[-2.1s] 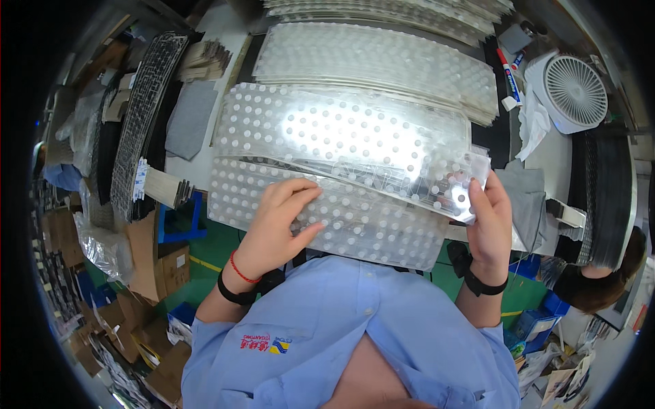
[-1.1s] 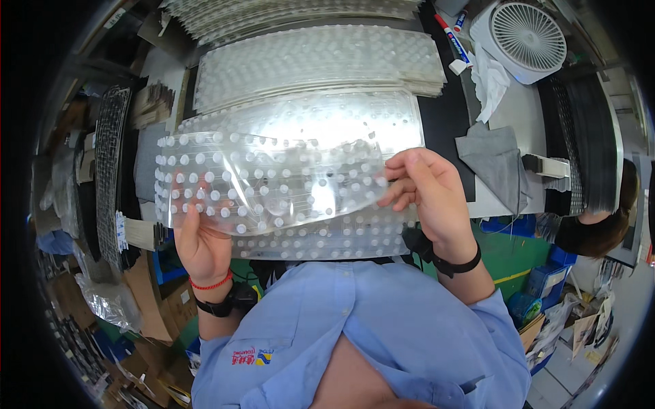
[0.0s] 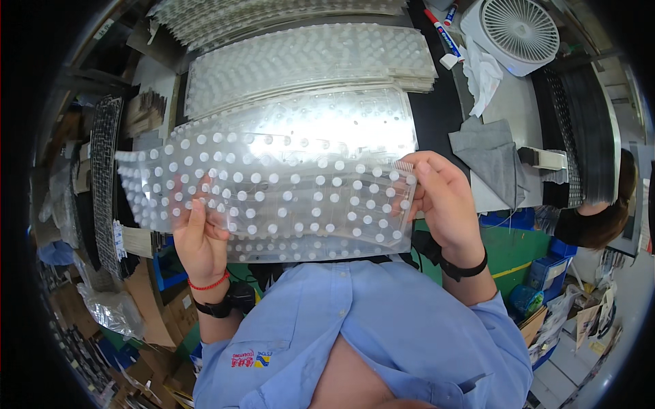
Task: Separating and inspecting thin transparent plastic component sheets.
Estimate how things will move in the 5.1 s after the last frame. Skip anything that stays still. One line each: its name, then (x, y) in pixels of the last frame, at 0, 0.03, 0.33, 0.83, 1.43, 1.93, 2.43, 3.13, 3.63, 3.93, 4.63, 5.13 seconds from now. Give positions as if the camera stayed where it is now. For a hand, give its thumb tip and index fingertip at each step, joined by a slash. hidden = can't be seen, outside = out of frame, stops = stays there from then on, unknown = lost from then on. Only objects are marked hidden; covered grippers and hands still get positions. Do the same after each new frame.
clear plastic sheet with white dots: (271, 192) (271, 192) (268, 184) (287, 174) (276, 201) (290, 226) (304, 228) stops
clear plastic sheet with white dots: hidden hidden hidden hidden hidden (292, 136) (292, 136) (304, 132) (314, 134) (306, 142) (305, 146) (272, 164)
left hand: (192, 202)/(187, 177) (192, 202)/(188, 177) (187, 202)/(187, 177) (190, 202)/(183, 164) (163, 237)/(160, 200) (183, 251)/(148, 235) (220, 210)/(204, 175) (229, 215)/(216, 179) (234, 215)/(224, 180) (229, 218)/(217, 184) (217, 178)/(252, 173) (201, 186)/(216, 179)
right hand: (414, 168)/(401, 171) (413, 166)/(399, 170) (403, 163)/(393, 168) (404, 156)/(404, 129) (414, 166)/(406, 136) (410, 198)/(406, 189) (399, 127)/(410, 103) (402, 130)/(407, 93) (414, 123)/(422, 92) (411, 137)/(419, 101) (411, 159)/(424, 104) (413, 154)/(418, 120)

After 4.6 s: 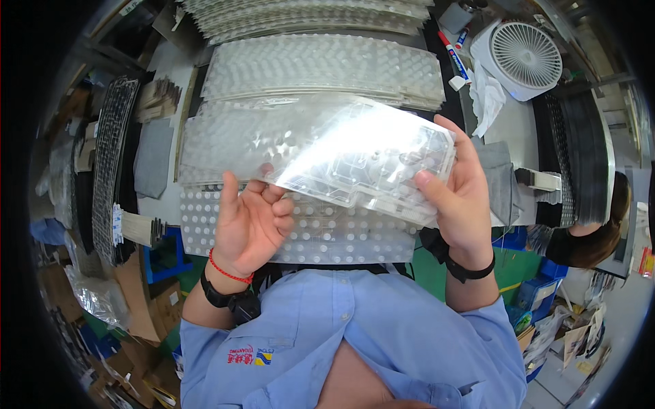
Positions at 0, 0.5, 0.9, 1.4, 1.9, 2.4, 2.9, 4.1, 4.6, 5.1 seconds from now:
clear plastic sheet with white dots: (317, 151) (283, 166) (263, 170) (251, 174) (193, 178) (196, 176) (199, 174) (223, 205) (266, 233) (278, 221)
clear plastic sheet with white dots: hidden (325, 177) (316, 161) (317, 155) (316, 135) (313, 136) (314, 137) (301, 141) stops
left hand: (230, 172)/(267, 171) (212, 179)/(229, 173) (188, 191)/(218, 167) (170, 211)/(196, 177) (148, 243)/(165, 193) (147, 241)/(164, 194) (146, 242)/(160, 194) (176, 248)/(201, 212) (221, 227)/(223, 202) (209, 210)/(214, 176)
right hand: (421, 170)/(434, 121) (419, 167)/(425, 136) (407, 185)/(418, 152) (415, 185)/(421, 151) (438, 107)/(420, 100) (424, 121)/(422, 102) (418, 127)/(421, 105) (413, 185)/(358, 179) (381, 207)/(360, 215) (389, 201)/(398, 140)

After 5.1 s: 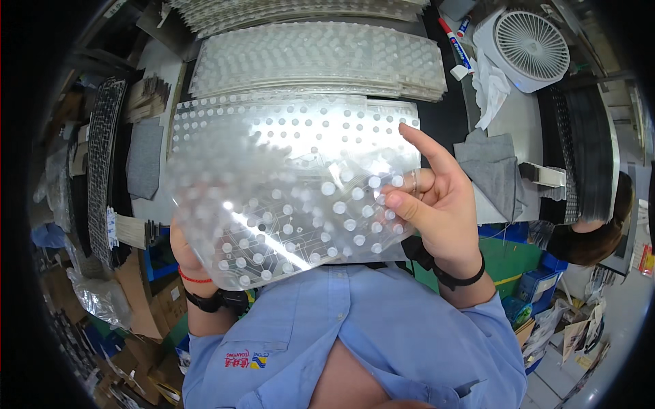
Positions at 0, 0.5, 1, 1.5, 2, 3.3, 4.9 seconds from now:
clear plastic sheet with white dots: (299, 227) (299, 227) (299, 227) (299, 227) (299, 227) (288, 218) hidden
clear plastic sheet with white dots: (271, 220) (258, 221) (287, 237) (280, 117) (290, 134) (290, 134) hidden
stack of glossy clear plastic sheets: (299, 137) (299, 137) (299, 137) (299, 137) (299, 137) (299, 137) (299, 150)
stack of white-dotted plastic sheets: (305, 223) (305, 223) (305, 223) (305, 223) (305, 223) (283, 222) (288, 244)
left hand: (200, 211)/(203, 175) (191, 218)/(184, 213) (171, 207)/(192, 198) (165, 157)/(170, 140) (171, 154)/(163, 140) (178, 191)/(164, 170) (186, 158)/(181, 144)
right hand: (386, 200)/(397, 134) (386, 200)/(412, 124) (415, 248)/(411, 205) (432, 138)/(431, 126) (420, 151)/(437, 119) (391, 245)/(414, 177) (422, 138)/(406, 125)

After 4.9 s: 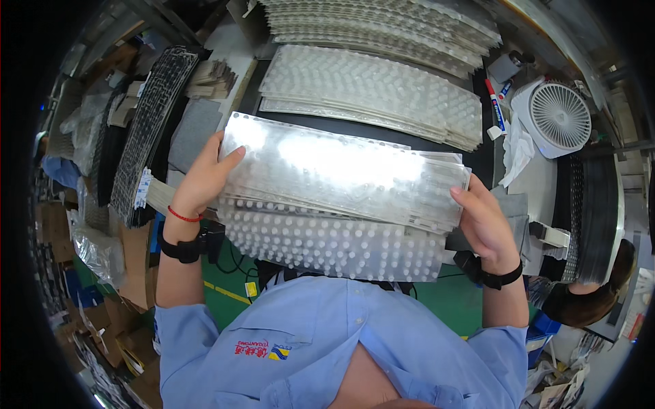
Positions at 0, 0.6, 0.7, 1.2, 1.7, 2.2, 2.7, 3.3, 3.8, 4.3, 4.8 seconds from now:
stack of glossy clear plastic sheets: (344, 172) (347, 169) (348, 168) (350, 143) (342, 147) (356, 157) (347, 160) stops
stack of white-dotted plastic sheets: (333, 245) (333, 245) (333, 245) (333, 245) (333, 245) (333, 245) (333, 245) (315, 257) (305, 247) (310, 247) (319, 237)
left hand: (240, 148)/(235, 134) (247, 150)/(240, 130) (247, 150)/(240, 128) (246, 163)/(233, 123) (244, 162)/(233, 132) (252, 147)/(245, 115) (254, 268)/(259, 246) (270, 227)/(262, 214) (271, 222)/(260, 203) (275, 226)/(273, 208) (275, 237)/(271, 221)
right hand: (456, 185)/(442, 171) (445, 187)/(447, 168) (440, 191)/(443, 171) (450, 210)/(474, 181) (453, 204)/(472, 186) (455, 188)/(463, 166) (403, 299)/(404, 250) (367, 308)/(366, 244) (352, 310)/(351, 251) (348, 268)/(368, 224) (385, 245)/(402, 225)

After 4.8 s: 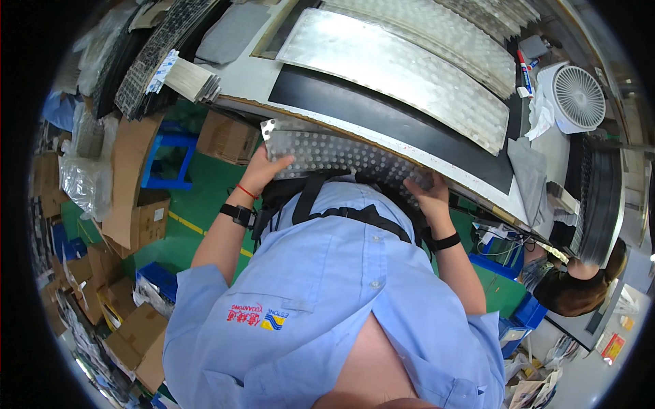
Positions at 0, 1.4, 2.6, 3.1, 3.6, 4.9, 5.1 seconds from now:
stack of white-dotted plastic sheets: (346, 156) (334, 158) (395, 96) (396, 99) (378, 123) (380, 133) (381, 139)
left hand: (291, 159)/(287, 144) (268, 156)/(266, 139) (284, 99)/(275, 63) (285, 97)/(274, 55) (282, 90)/(268, 44) (283, 106)/(267, 67) (287, 109)/(270, 67)
right hand: (407, 181)/(424, 165) (409, 169)/(416, 158) (482, 183)/(515, 162) (476, 174)/(513, 154) (482, 177)/(508, 155) (484, 188)/(508, 164) (473, 182)/(496, 155)

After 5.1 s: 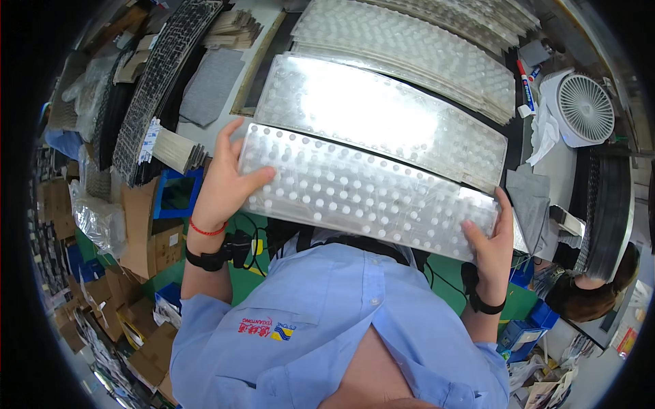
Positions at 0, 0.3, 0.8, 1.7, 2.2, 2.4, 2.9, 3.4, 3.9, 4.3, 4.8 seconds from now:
stack of white-dotted plastic sheets: (368, 190) (371, 184) (362, 208) stops
thin bundle of translucent plastic sheets: (409, 47) (409, 47) (409, 47) (414, 50) (437, 31) (398, 51) (377, 169) (380, 163) (376, 163) (376, 162) (364, 167)
left hand: (272, 170)/(252, 123) (277, 159)/(250, 113) (244, 108)/(251, 72) (256, 117)/(265, 81) (251, 92)/(273, 74) (210, 77)/(277, 72) (262, 141)/(273, 121) (278, 141)/(281, 114) (279, 142)/(284, 115) (276, 142)/(281, 114) (258, 135)/(260, 106)
right hand: (466, 223)/(494, 189) (469, 214)/(498, 182) (531, 117)/(526, 110) (516, 100)/(516, 104) (547, 117)/(546, 99) (539, 147)/(539, 123) (489, 211)/(504, 181) (486, 203)/(514, 180) (484, 200)/(508, 182) (484, 204)/(506, 189) (474, 205)/(498, 188)

